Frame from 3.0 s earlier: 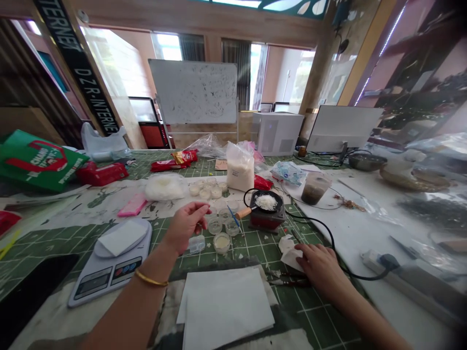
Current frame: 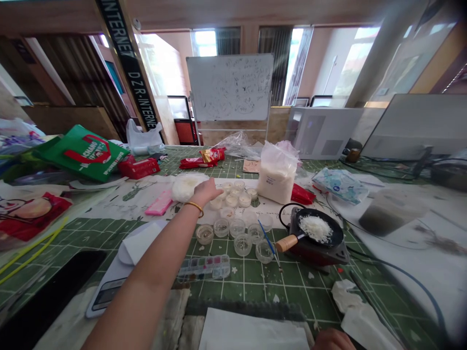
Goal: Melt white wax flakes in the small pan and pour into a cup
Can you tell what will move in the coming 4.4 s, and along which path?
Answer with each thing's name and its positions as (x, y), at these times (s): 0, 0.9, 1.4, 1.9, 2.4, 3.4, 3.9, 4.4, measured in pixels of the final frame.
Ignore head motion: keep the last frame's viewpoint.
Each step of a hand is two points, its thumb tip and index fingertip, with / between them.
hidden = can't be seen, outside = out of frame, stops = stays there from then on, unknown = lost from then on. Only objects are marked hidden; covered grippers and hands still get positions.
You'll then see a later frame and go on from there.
small clear cup of wax: hidden (215, 202) (243, 263) (251, 284) stops

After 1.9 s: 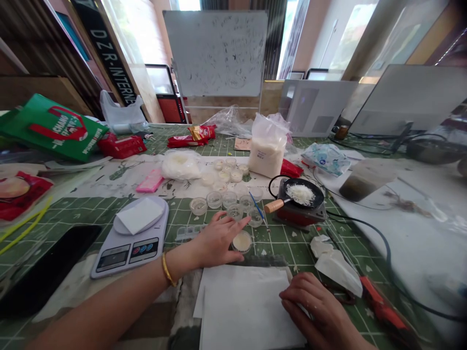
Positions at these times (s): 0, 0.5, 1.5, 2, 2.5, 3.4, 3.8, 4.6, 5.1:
small metal thread snips: (341, 295) (341, 295) hidden hidden hidden (318, 291) (328, 284) (275, 299) (265, 317)
left hand: (241, 255)/(252, 221) (195, 226)/(192, 232) (194, 227)/(194, 231) (199, 228)/(198, 235) (199, 231)/(199, 235) (225, 292)/(222, 295) (252, 315)/(247, 315) (249, 292)/(246, 303) (253, 300)/(249, 315)
right hand: (291, 299)/(282, 302) (289, 301)/(281, 300) (291, 296)/(282, 297) (296, 287)/(289, 286) (294, 290)/(288, 291) (340, 304)/(328, 297) (337, 297)/(337, 300) (267, 310)/(270, 307) (266, 323)/(264, 327)

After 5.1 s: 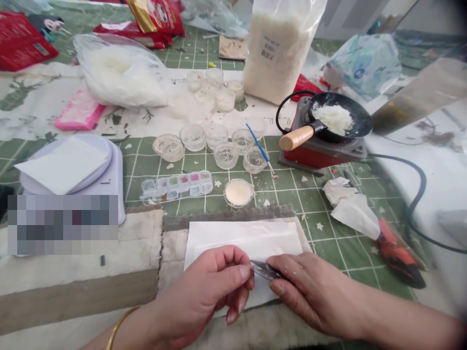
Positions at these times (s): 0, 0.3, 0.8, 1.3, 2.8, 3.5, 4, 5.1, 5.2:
right hand: (273, 282)/(266, 277) (271, 281)/(267, 278) (272, 282)/(269, 280) (273, 283)/(268, 280) (272, 282)/(270, 280) (270, 285)/(267, 273) (269, 280)/(268, 269) (269, 281)/(269, 252) (269, 279)/(270, 252)

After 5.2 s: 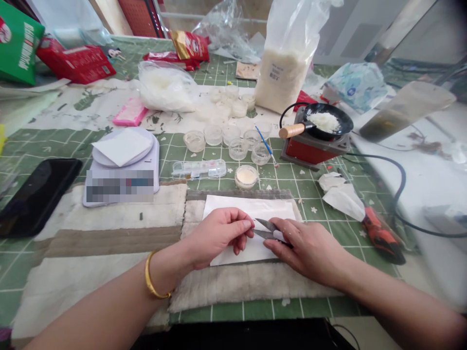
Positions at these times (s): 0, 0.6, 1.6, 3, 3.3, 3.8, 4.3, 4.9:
small metal thread snips: (271, 229) (273, 230) (279, 229) hidden hidden (331, 219) stops
white paper tissue: (255, 233) (255, 233) (255, 233) (254, 235) (253, 234) (251, 223) (250, 205) (247, 157)
left hand: (255, 221)/(253, 228) (248, 225)/(258, 228) (249, 226)/(258, 227) (216, 219)/(215, 220) (220, 215)/(215, 218) (222, 204)/(219, 206) (218, 197)/(210, 195) (215, 152)/(204, 148)
right hand: (268, 240)/(270, 224) (270, 239)/(273, 227) (275, 238)/(274, 227) (292, 216)/(284, 207) (290, 221)/(290, 220) (285, 220)/(279, 202) (289, 199)/(280, 188) (278, 155)/(271, 144)

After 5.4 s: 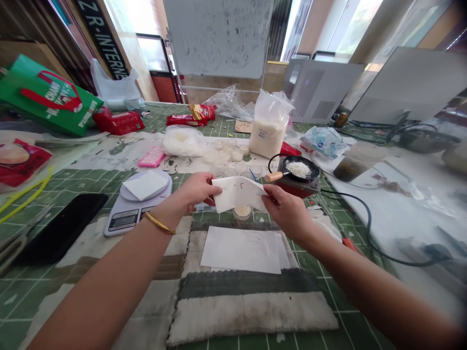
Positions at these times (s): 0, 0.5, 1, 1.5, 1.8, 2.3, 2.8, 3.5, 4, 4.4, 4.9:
small clear cup of wax: (242, 212) (242, 212) (242, 212) (242, 212) (242, 212) (244, 208) (242, 203) (244, 197) (241, 196) (244, 196) (251, 207)
white paper tissue: (239, 193) (239, 193) (240, 195) (250, 217) (251, 267) (248, 261) stops
left hand: (224, 193)/(222, 188) (224, 199)/(221, 197) (224, 202)/(219, 200) (221, 214)/(215, 205) (221, 229)/(219, 215) (238, 218)/(246, 190) (241, 214)/(245, 184) (241, 218)/(246, 189) (245, 217)/(242, 190) (248, 215)/(249, 189) (253, 228)/(247, 199)
right hand: (266, 196)/(258, 188) (267, 207)/(258, 201) (271, 209)/(261, 205) (289, 213)/(288, 197) (287, 256)/(277, 237) (279, 236)/(274, 230) (281, 245)/(273, 235) (281, 246)/(273, 234) (280, 245)/(272, 233) (280, 242)/(272, 233) (355, 242)/(354, 248)

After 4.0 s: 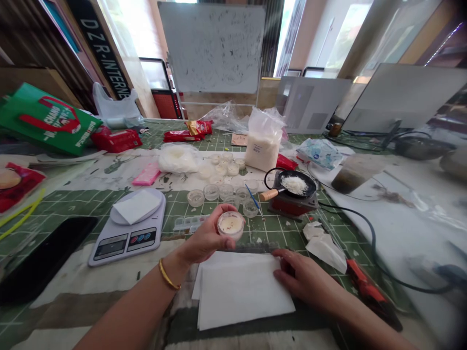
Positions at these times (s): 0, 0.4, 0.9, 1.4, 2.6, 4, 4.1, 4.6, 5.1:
small clear cup of wax: (231, 226) (235, 223) (240, 234) (225, 244) (227, 256) (243, 228) stops
small metal thread snips: (312, 270) (312, 270) (312, 270) (314, 269) (272, 259) (285, 255) (284, 256) (282, 253) (280, 258)
left hand: (237, 246)/(235, 211) (242, 242)/(243, 210) (248, 256)/(241, 221) (234, 270)/(227, 227) (235, 287)/(239, 242) (247, 229)/(247, 227) (257, 242)/(256, 237) (267, 246)/(261, 251) (261, 203)/(265, 197)
right hand: (279, 271)/(271, 255) (279, 268)/(271, 256) (361, 265)/(361, 271) (333, 269)/(328, 264) (270, 267)/(270, 267) (276, 259)/(277, 242) (275, 260)/(276, 244) (277, 260)/(278, 243) (276, 263)/(275, 246)

